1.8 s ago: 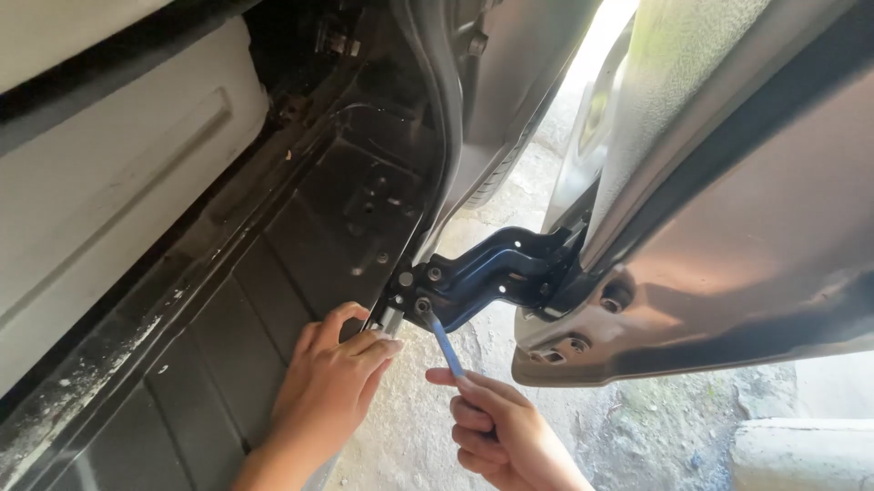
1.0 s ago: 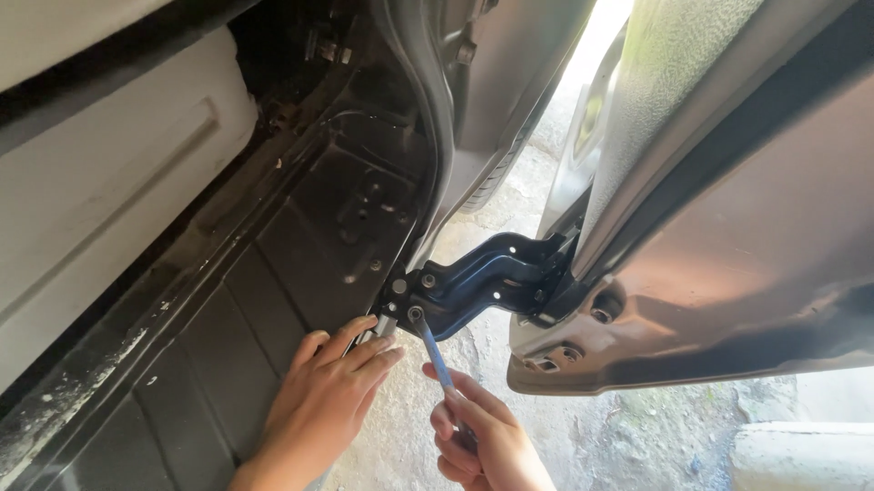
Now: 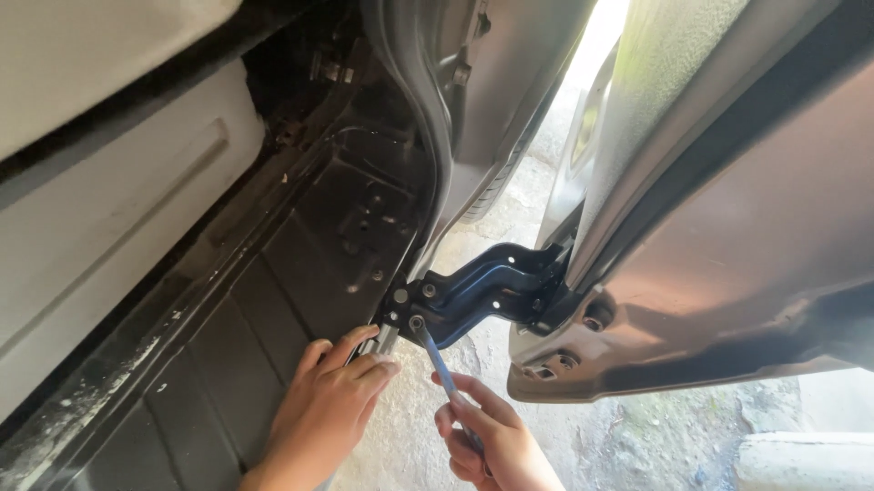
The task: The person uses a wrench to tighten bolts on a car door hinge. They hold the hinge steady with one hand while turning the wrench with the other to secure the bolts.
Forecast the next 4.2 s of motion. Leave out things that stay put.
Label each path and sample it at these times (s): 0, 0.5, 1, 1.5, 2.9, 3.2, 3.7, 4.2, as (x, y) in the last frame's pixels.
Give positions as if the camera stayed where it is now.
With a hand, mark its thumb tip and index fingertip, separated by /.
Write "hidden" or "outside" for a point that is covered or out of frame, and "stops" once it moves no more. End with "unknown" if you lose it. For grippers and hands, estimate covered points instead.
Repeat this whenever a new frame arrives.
metal ring wrench: (451, 390) (447, 387) (451, 386) (476, 361) (466, 355) (452, 355) stops
left hand: (379, 392)/(398, 368) (378, 390)/(396, 370) (382, 387)/(397, 368) (381, 388)/(398, 369) (376, 372)/(394, 349) (379, 378)/(394, 355) stops
right hand: (451, 398)/(430, 381) (447, 385)/(438, 360) (455, 391)/(437, 354) (478, 372)/(468, 327) (468, 357)/(459, 322) (455, 363)/(452, 319) (452, 357)/(450, 318) (450, 355)/(449, 321)

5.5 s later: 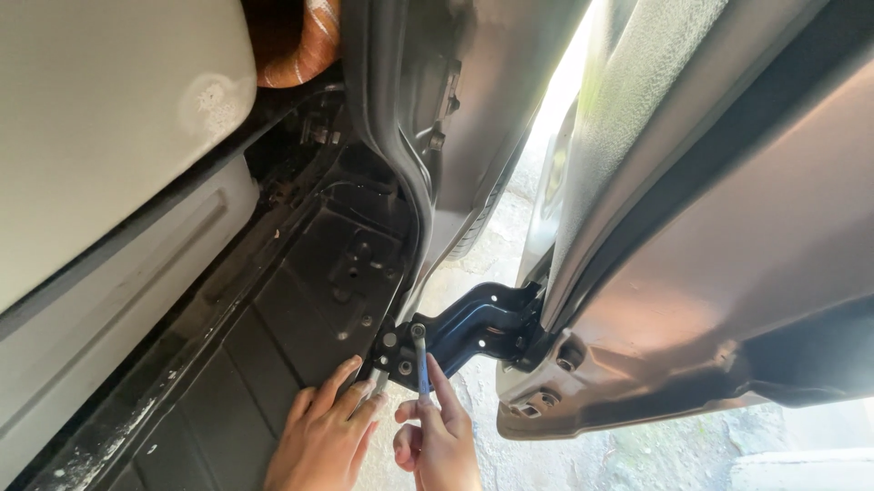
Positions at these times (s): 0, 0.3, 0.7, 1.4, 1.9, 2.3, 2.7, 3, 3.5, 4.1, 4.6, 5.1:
metal ring wrench: (425, 398) (439, 395) (448, 395) (442, 394) (448, 392) (452, 391) (425, 403) (436, 398) (449, 387) (455, 389) (449, 392) (445, 389)
right hand: (424, 398)/(429, 359) (436, 399)/(435, 355) (450, 397)/(440, 357) (441, 401)/(435, 359) (450, 401)/(443, 359) (457, 399)/(445, 358) (427, 409)/(427, 367) (438, 404)/(433, 371) (452, 404)/(445, 368) (453, 405)/(446, 390) (453, 398)/(427, 408) (441, 391)/(427, 382)

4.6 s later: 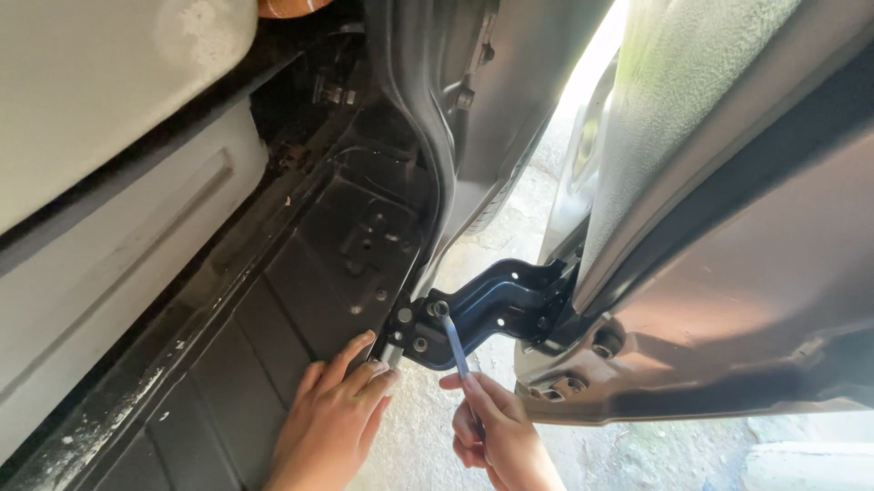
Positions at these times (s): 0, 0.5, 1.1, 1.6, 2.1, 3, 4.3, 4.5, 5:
metal ring wrench: (464, 372) (460, 369) (441, 376) (441, 373) (440, 373) (433, 373) (464, 363) (500, 350) (423, 361)
right hand: (468, 378)/(441, 388) (456, 372)/(442, 361) (438, 374)/(411, 378) (437, 374)/(412, 378) (436, 375)/(411, 375) (426, 369)/(394, 365) (464, 375)/(440, 386) (507, 367)/(468, 373) (429, 360)/(395, 386)

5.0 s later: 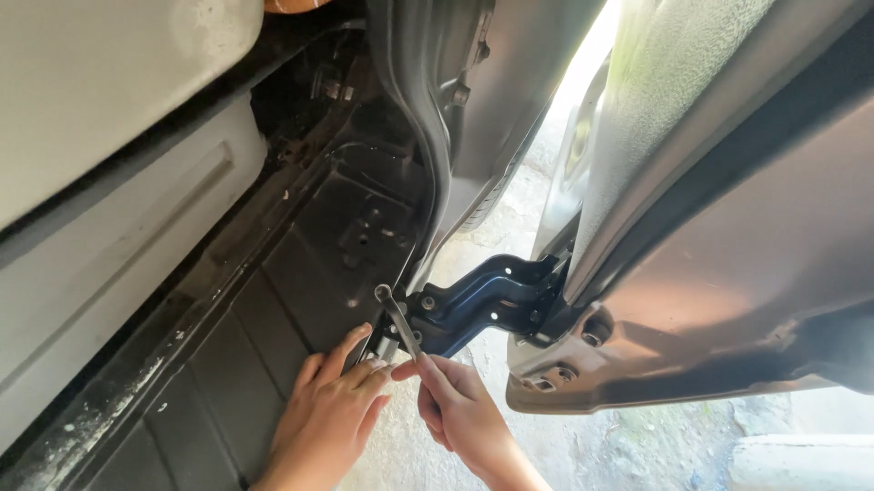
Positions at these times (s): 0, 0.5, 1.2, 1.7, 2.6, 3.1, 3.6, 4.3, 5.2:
metal ring wrench: (417, 355) (414, 343) (408, 350) (394, 354) (463, 373) (465, 385) (438, 398) (442, 402) (503, 399)
left hand: (386, 395)/(391, 372) (383, 396)/(394, 371) (386, 400)/(392, 373) (371, 405)/(388, 379) (376, 389)/(395, 367) stops
right hand: (422, 354)/(388, 380) (421, 346)/(404, 320) (411, 351)/(382, 348) (393, 360)/(373, 347) (468, 389)/(462, 357) (467, 398)/(456, 367) (436, 409)/(424, 384) (441, 406)/(415, 407) (531, 434)/(528, 413)

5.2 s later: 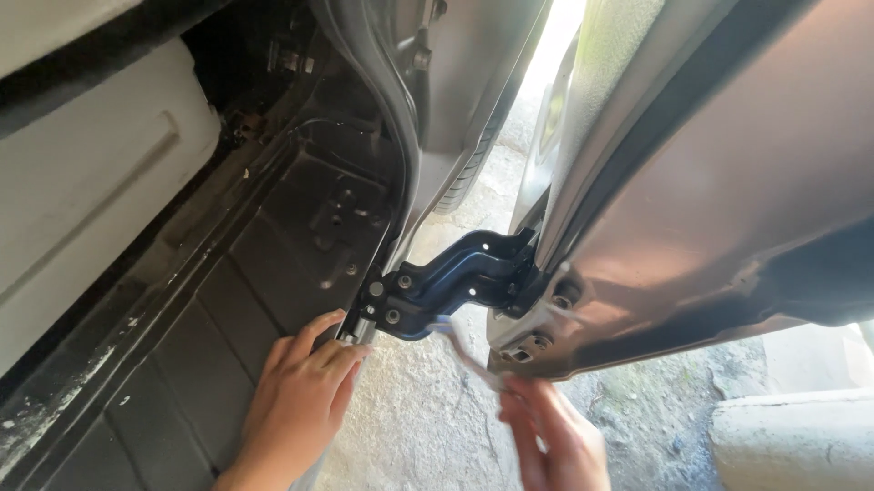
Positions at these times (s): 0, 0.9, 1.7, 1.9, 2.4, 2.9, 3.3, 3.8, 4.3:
metal ring wrench: (481, 371) (524, 404) (544, 373) (544, 362) (562, 372) (550, 374) (475, 391) (427, 376) (413, 386)
right hand: (509, 404)/(506, 384) (522, 411)/(505, 406) (553, 395)/(539, 368) (556, 389)/(545, 361) (576, 402)/(567, 377) (552, 398)/(547, 373) (494, 408)/(467, 391) (429, 377)/(413, 388) (413, 385)/(397, 397)

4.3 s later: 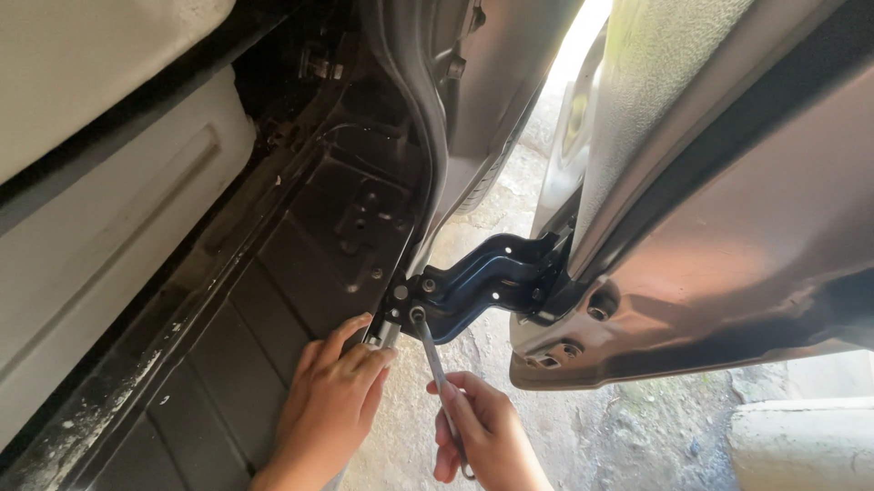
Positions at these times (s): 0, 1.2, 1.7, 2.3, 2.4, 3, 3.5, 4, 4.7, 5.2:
metal ring wrench: (442, 387) (421, 395) (418, 394) (419, 394) (432, 397) (437, 373) (450, 345) (449, 348) (465, 347) (459, 344)
left hand: (387, 370)/(394, 358) (389, 369)/(397, 356) (387, 368)/(396, 356) (387, 372)/(396, 358) (387, 372)/(397, 358) (389, 372)/(397, 358) (388, 371)/(396, 357) (385, 376)/(407, 325) (388, 373)/(398, 346) (386, 371)/(405, 317)
right hand: (443, 387)/(427, 398) (424, 392)/(406, 397) (419, 385)/(397, 393) (420, 377)/(391, 393) (428, 377)/(404, 392) (435, 387)/(423, 345) (450, 347)/(431, 322) (451, 358)/(450, 317) (470, 358)/(464, 317) (465, 355)/(455, 311)

